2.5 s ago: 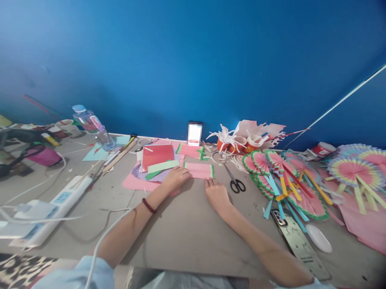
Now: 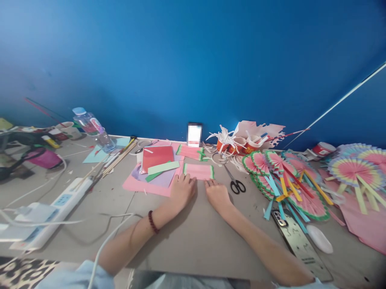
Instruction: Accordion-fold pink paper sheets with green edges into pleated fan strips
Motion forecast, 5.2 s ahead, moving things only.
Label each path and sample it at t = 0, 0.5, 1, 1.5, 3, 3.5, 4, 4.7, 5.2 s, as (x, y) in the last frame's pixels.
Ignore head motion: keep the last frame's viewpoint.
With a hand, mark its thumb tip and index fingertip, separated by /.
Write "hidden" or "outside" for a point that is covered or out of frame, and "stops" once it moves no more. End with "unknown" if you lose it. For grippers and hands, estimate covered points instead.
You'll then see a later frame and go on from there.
left hand: (193, 186)/(195, 180) (192, 177)/(192, 178) (192, 176)/(191, 178) (188, 174)/(190, 177) (193, 179)/(200, 175) (190, 179)/(199, 176) (191, 176)/(193, 178) (186, 175)/(191, 177) (188, 173)/(192, 175)
right hand: (209, 188)/(205, 181) (207, 179)/(206, 178) (208, 178)/(207, 179) (210, 175)/(210, 177) (211, 180)/(207, 175) (217, 175)/(213, 173) (218, 176)/(212, 174) (215, 174)/(212, 176) (215, 173)/(212, 174)

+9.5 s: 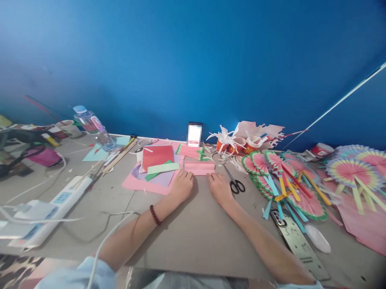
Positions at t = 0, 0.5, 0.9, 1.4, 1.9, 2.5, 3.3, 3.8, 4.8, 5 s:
left hand: (192, 182)/(193, 179) (196, 188)/(198, 175) (192, 177)/(195, 176) (191, 173)/(192, 175) (191, 180)/(193, 178) (194, 184)/(195, 178) (187, 172)/(189, 174) (184, 172)/(190, 173) (196, 174)/(194, 176) (191, 171)/(191, 171)
right hand: (212, 182)/(208, 175) (207, 185)/(205, 175) (207, 180)/(206, 176) (208, 173)/(207, 174) (209, 181)/(206, 177) (206, 184)/(201, 174) (210, 174)/(209, 174) (215, 172)/(212, 174) (200, 185)/(196, 183) (204, 184)/(198, 180)

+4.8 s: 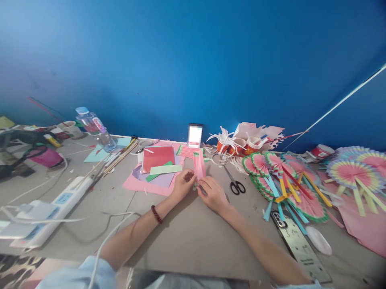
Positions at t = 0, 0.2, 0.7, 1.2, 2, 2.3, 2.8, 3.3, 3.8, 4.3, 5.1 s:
pink paper sheet with green edges: (199, 168) (196, 167) (196, 167) (197, 176) stops
left hand: (196, 175)/(195, 177) (191, 172)/(191, 172) (192, 174)/(193, 176) (193, 183)/(196, 183) (193, 177)/(196, 180) (192, 178)/(196, 180) (194, 179)/(196, 181) (192, 183)/(196, 184) (193, 179)/(195, 182) (192, 179)/(195, 182) unknown
right hand: (200, 186)/(197, 184) (204, 185)/(199, 181) (214, 177)/(207, 170) (213, 181)/(208, 181) stops

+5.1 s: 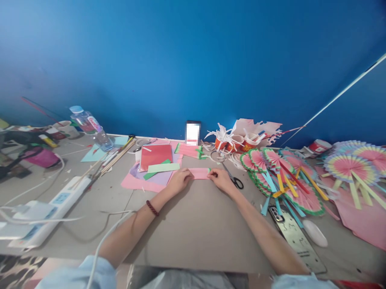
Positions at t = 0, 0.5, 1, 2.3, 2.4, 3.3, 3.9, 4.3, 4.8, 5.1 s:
right hand: (209, 176)/(208, 178) (209, 176)/(209, 178) (209, 181)/(205, 181) (207, 187)/(203, 178) (206, 187)/(203, 178) (206, 188)/(203, 178) (207, 187)/(203, 178) (207, 187)/(203, 179) (206, 187)/(200, 178) (206, 188)/(200, 178)

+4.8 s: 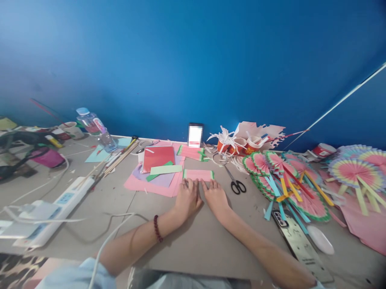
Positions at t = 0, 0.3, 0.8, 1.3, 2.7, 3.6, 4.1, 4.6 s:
pink paper sheet with green edges: (198, 175) (198, 175) (198, 175) (199, 175) (198, 175) (206, 168) (204, 167) (200, 170)
left hand: (197, 195)/(197, 180) (197, 194)/(197, 180) (198, 195)/(198, 181) (189, 182)/(190, 184) (191, 176)/(195, 173) (192, 178)/(197, 177) (191, 177)/(198, 173) (192, 177)/(195, 177)
right hand: (209, 190)/(203, 180) (208, 191)/(202, 180) (209, 191)/(203, 180) (211, 186)/(208, 183) (209, 178)/(207, 178) (203, 183)/(199, 177) (216, 177)/(210, 167) (213, 176)/(209, 174)

